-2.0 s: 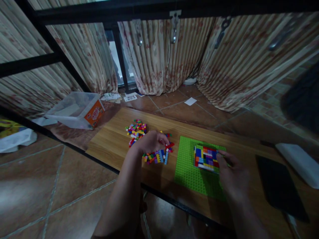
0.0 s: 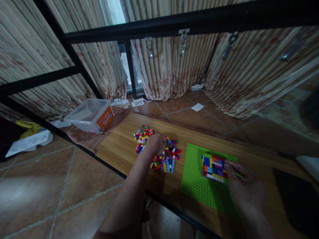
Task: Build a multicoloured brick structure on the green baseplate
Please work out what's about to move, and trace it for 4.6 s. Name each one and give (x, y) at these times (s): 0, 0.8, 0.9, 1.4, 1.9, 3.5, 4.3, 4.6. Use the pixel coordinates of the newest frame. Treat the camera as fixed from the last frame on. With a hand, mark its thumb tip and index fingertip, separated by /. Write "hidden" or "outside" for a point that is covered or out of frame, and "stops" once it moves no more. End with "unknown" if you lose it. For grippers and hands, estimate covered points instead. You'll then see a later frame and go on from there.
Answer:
left hand: (163, 144)/(165, 143) (169, 145)/(173, 144) (170, 143)/(174, 143) (173, 144)/(173, 149) (166, 139)/(167, 139) (147, 152)/(149, 149) (152, 147)/(150, 147) (183, 153)/(180, 151)
right hand: (227, 165)/(224, 164) (227, 165)/(223, 164) (227, 165)/(223, 164) (226, 165)/(223, 164) (226, 165)/(223, 165) (222, 167)/(221, 166) (227, 164)/(223, 163) (218, 162)/(213, 158)

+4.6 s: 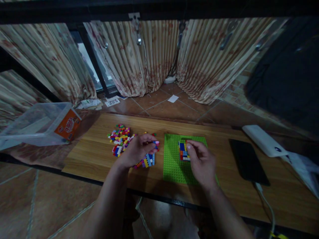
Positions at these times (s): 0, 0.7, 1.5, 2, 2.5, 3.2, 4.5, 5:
small blue brick: (154, 142) (170, 152) (169, 146) (182, 156) (182, 155) hidden hidden hidden
left hand: (158, 146)/(156, 144) (174, 153)/(171, 152) (171, 151)/(172, 149) (180, 157)/(184, 156) (179, 156)/(182, 155) (181, 158)/(183, 156) (179, 155)/(183, 158) (181, 155)/(183, 159)
right hand: (188, 146)/(185, 144) (173, 149)/(172, 153) (179, 154)/(174, 153) (205, 145)/(202, 145) (201, 146)/(198, 146) (199, 147)/(196, 147) (193, 152)/(199, 140) (191, 154)/(197, 141)

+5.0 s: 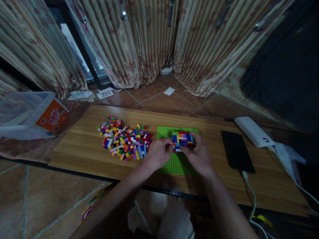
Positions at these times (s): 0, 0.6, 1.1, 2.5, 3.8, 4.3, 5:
multicoloured brick structure: (182, 141) (182, 141) (180, 142) (181, 148) stops
left hand: (173, 146)/(174, 150) (173, 146)/(174, 150) (174, 155)/(174, 147) (140, 145)/(146, 145) (130, 138)/(135, 139) (141, 135)/(148, 135) (143, 135)/(144, 139)
right hand: (183, 145)/(189, 133) (182, 145)/(186, 134) (183, 140)/(182, 131) (190, 142)/(191, 141) (189, 141)/(189, 142) stops

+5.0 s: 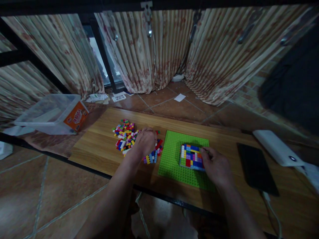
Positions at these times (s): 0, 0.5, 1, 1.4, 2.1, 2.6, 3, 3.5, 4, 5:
left hand: (154, 140)/(155, 143) (177, 141)/(180, 144) (182, 142)/(185, 145) (181, 142)/(186, 139) (183, 143)/(184, 135) (178, 140)/(180, 135) (182, 140)/(179, 134) (188, 150)/(184, 137) (187, 153)/(188, 140) (187, 150)/(193, 144)
right hand: (202, 150)/(200, 150) (202, 149)/(199, 150) (202, 149)/(199, 149) (202, 149)/(199, 149) (202, 149)/(199, 149) (210, 147)/(202, 147) (210, 146)/(203, 143) (200, 149)/(202, 139) (199, 151)/(198, 142) (190, 150)/(192, 144)

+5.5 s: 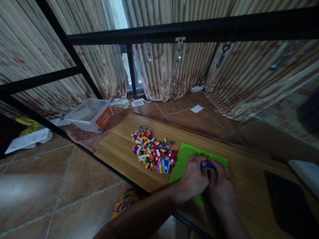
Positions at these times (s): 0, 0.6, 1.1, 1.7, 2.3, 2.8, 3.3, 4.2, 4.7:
multicoloured brick structure: (208, 167) (211, 173) (211, 173) (211, 173) (211, 173) (211, 173) (211, 173) (205, 168) (207, 167)
left hand: (205, 169)/(209, 161) (205, 166)/(210, 160) (205, 164)/(207, 158) (207, 164)/(202, 155) (207, 164)/(203, 156) (207, 164)/(203, 157) (207, 164)/(205, 156) (204, 158)/(205, 154) (203, 163)/(209, 157)
right hand: (213, 169)/(210, 161) (282, 185)/(315, 195) (268, 192)/(310, 211) (270, 192)/(309, 207) (279, 193)/(308, 204) unknown

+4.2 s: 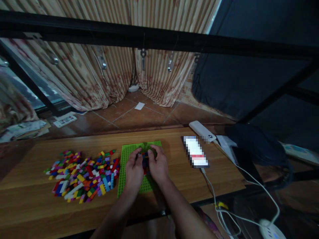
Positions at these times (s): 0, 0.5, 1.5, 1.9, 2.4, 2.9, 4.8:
small yellow brick: hidden hidden hidden hidden hidden (133, 158) (134, 166)
left hand: (140, 155)/(142, 150) (142, 158)/(146, 150) (114, 149)/(115, 145) (92, 173)/(100, 167) (97, 167)/(102, 167) (132, 162)/(136, 158) unknown
right hand: (151, 151)/(149, 146) (152, 155)/(149, 147) (151, 154)/(150, 150) (151, 155)/(149, 153) (150, 155)/(149, 152) (135, 161)/(133, 156) (126, 170)/(130, 163)

